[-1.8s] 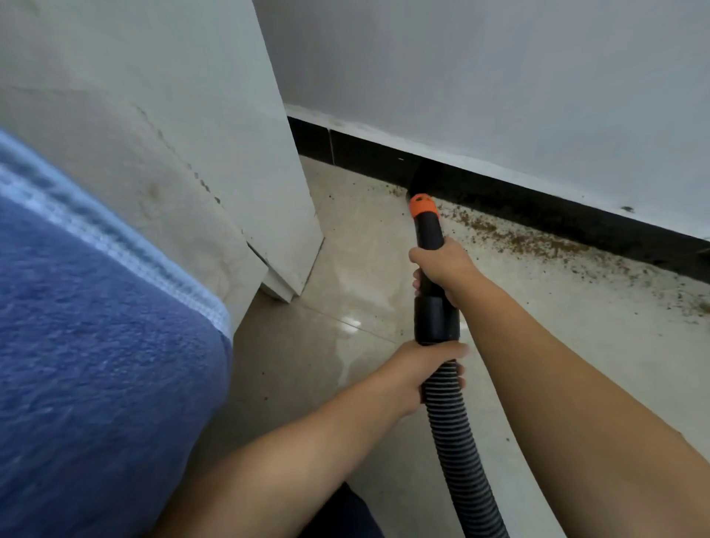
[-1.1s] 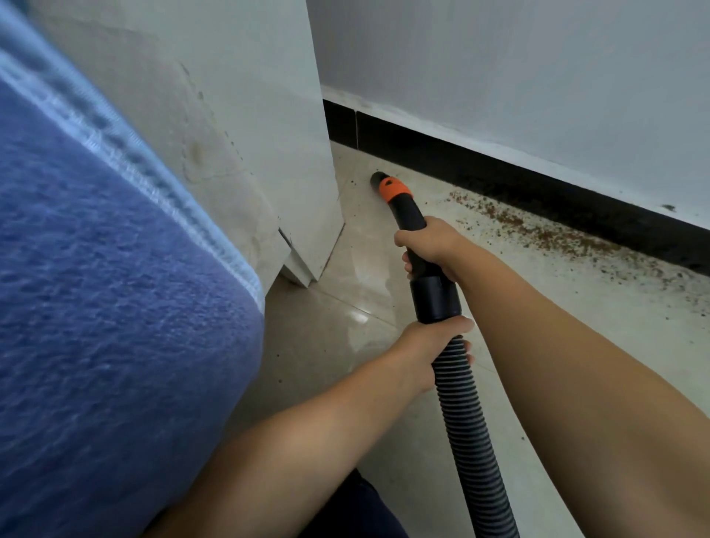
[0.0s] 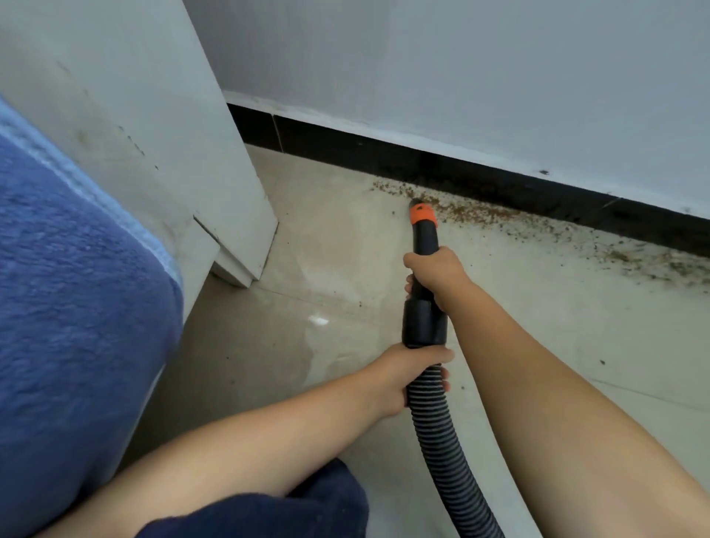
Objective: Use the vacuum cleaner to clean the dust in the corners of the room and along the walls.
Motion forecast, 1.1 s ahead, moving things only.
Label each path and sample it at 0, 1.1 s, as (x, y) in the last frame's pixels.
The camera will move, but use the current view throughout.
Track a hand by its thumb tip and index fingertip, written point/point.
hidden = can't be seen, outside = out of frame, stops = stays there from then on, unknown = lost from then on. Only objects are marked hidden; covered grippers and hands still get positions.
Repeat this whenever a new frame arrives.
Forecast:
black ribbed vacuum hose with orange-collared nozzle: (425, 326) (466, 350)
left hand: (454, 357)/(448, 357) (499, 396)/(488, 391)
right hand: (405, 263)/(415, 259) (449, 284)/(457, 285)

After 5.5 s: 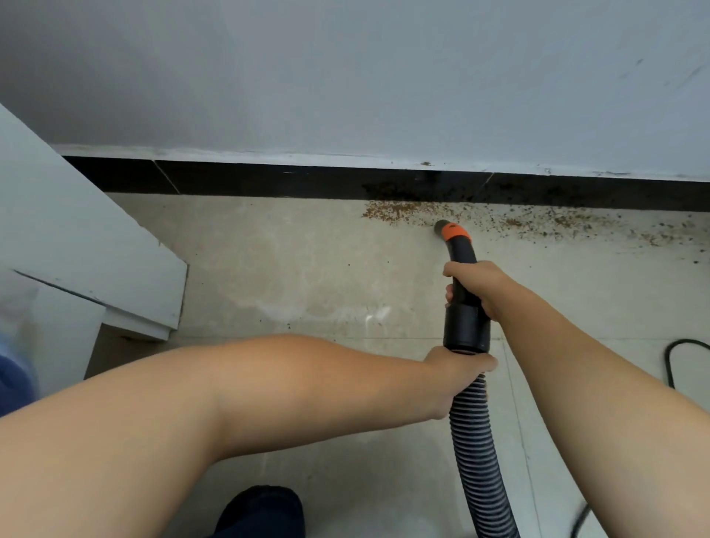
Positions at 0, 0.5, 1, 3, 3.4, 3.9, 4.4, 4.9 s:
black ribbed vacuum hose with orange-collared nozzle: (467, 331) (417, 331) (455, 306) (406, 312) (412, 330) (530, 363) (542, 357) (537, 352)
right hand: (442, 277)/(449, 277) (385, 275)/(391, 271) (432, 253)/(440, 252) (380, 258)/(387, 254) (386, 274)/(394, 271) (513, 304)/(515, 304) (527, 295)/(531, 296) (500, 292)/(503, 289)

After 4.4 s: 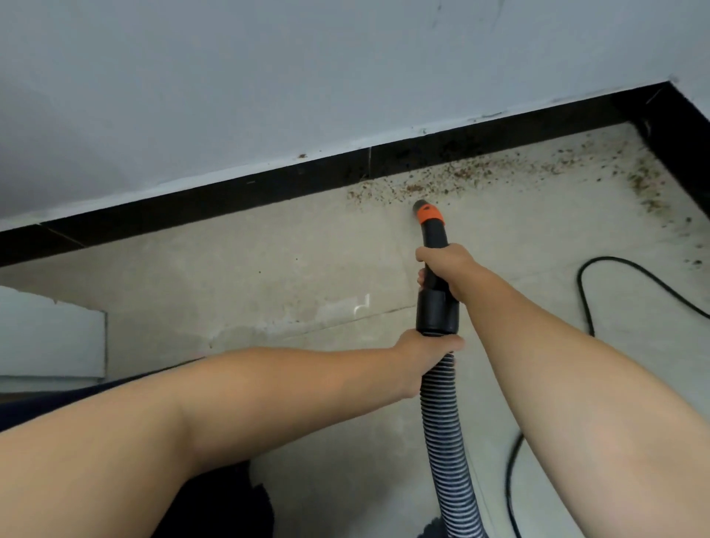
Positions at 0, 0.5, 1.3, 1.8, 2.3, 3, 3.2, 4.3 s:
black ribbed vacuum hose with orange-collared nozzle: (437, 314) (428, 311) (440, 285) (460, 299) (404, 303) (433, 266) (426, 268) (406, 275)
left hand: (465, 347)/(456, 347) (461, 335)/(455, 339) (469, 304)/(460, 309) (490, 321)/(481, 324) (438, 322)/(434, 325) (461, 285)/(451, 288) (455, 285)/(446, 288) (434, 291)/(427, 294)
right hand: (416, 259)/(424, 258) (387, 262)/(393, 258) (411, 235)/(417, 234) (426, 248)/(433, 247) (366, 254)/(371, 251) (407, 220)/(415, 219) (396, 222)/(403, 222) (372, 230)/(378, 228)

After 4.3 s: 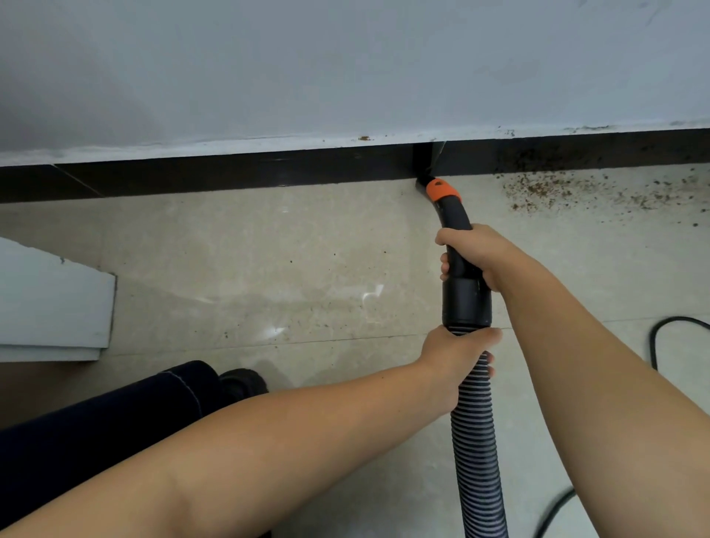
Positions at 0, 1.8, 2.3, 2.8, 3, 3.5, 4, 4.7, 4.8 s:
black ribbed vacuum hose with orange-collared nozzle: (467, 306) (528, 276) (609, 334) (604, 342) (618, 357) (665, 346) (642, 343) (620, 330) (609, 324)
right hand: (434, 243)/(440, 242) (502, 214)/(510, 216) (560, 264)/(568, 268) (566, 270)/(573, 272) (593, 283)/(599, 282) (628, 272)/(633, 272) (608, 269)/(613, 269) (576, 260)/(581, 258) (565, 256)/(570, 253)

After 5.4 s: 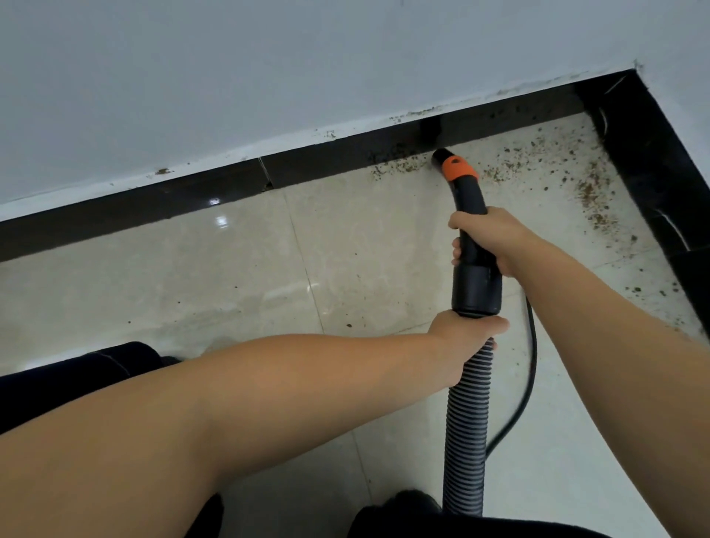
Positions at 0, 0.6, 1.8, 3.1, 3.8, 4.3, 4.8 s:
black ribbed vacuum hose with orange-collared nozzle: (477, 292) (459, 290) (510, 347) (502, 284) (516, 294) (506, 280) (535, 256)
left hand: (507, 329)/(492, 330) (489, 324)/(476, 325) (539, 394)/(522, 389) (522, 327)/(508, 326) (538, 342)/(520, 340) unknown
right hand: (447, 228)/(454, 226) (425, 227)/(433, 225) (491, 275)/(500, 276) (494, 218)/(501, 223) (508, 230)/(515, 234) (490, 215)/(499, 216) (508, 175)/(524, 183)

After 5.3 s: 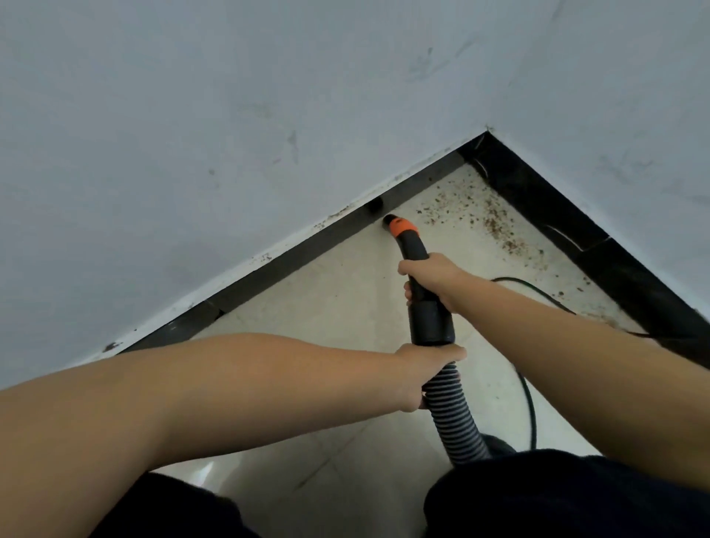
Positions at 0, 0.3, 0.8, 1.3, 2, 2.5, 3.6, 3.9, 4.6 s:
black ribbed vacuum hose with orange-collared nozzle: (432, 325) (436, 313) (486, 270) (504, 263) (521, 279) (509, 270) (517, 290) (518, 295) (487, 302)
left hand: (456, 360)/(450, 349) (468, 344)/(457, 347) (518, 293)/(508, 295) (536, 285)/(525, 289) (550, 303)/(540, 304) (540, 293)/(530, 295) (551, 313)/(537, 317) (557, 317)/(542, 323) (524, 320)/(512, 327)
right hand: (398, 273)/(407, 270) (409, 260)/(418, 259) (462, 220)/(466, 221) (480, 216)/(486, 216) (496, 231)/(502, 232) (481, 223)/(489, 221) (485, 243)/(490, 242) (475, 250)/(480, 246) (447, 254)/(450, 251)

